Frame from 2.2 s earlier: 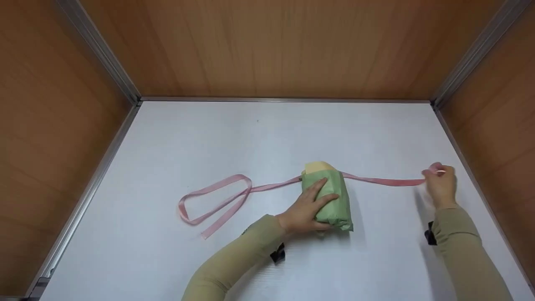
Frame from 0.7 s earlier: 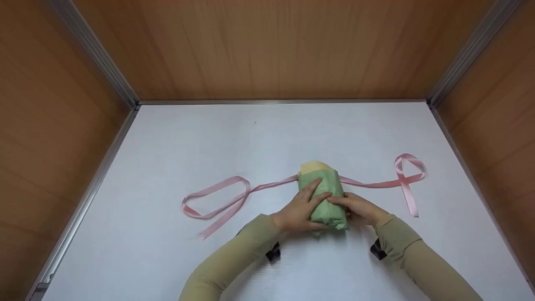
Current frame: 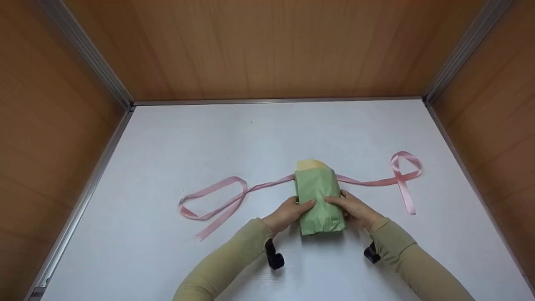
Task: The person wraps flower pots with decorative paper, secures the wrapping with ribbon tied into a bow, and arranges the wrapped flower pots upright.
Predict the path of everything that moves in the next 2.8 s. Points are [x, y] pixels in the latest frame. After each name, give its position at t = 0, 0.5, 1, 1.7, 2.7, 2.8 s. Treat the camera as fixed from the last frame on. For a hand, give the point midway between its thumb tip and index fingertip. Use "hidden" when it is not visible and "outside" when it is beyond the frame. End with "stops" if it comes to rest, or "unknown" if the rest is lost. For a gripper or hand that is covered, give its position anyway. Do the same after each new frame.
flower pot wrapped in green and yellow paper: [318, 197] [310, 172] [303, 162] stops
pink satin ribbon: [288, 178] [288, 178] [288, 178] [288, 178] [320, 167] [319, 167]
left hand: [308, 201] [299, 174] [290, 165] [288, 165] [284, 172] [284, 172]
right hand: [324, 196] [320, 170] [311, 161] [311, 161] [324, 173] [324, 172]

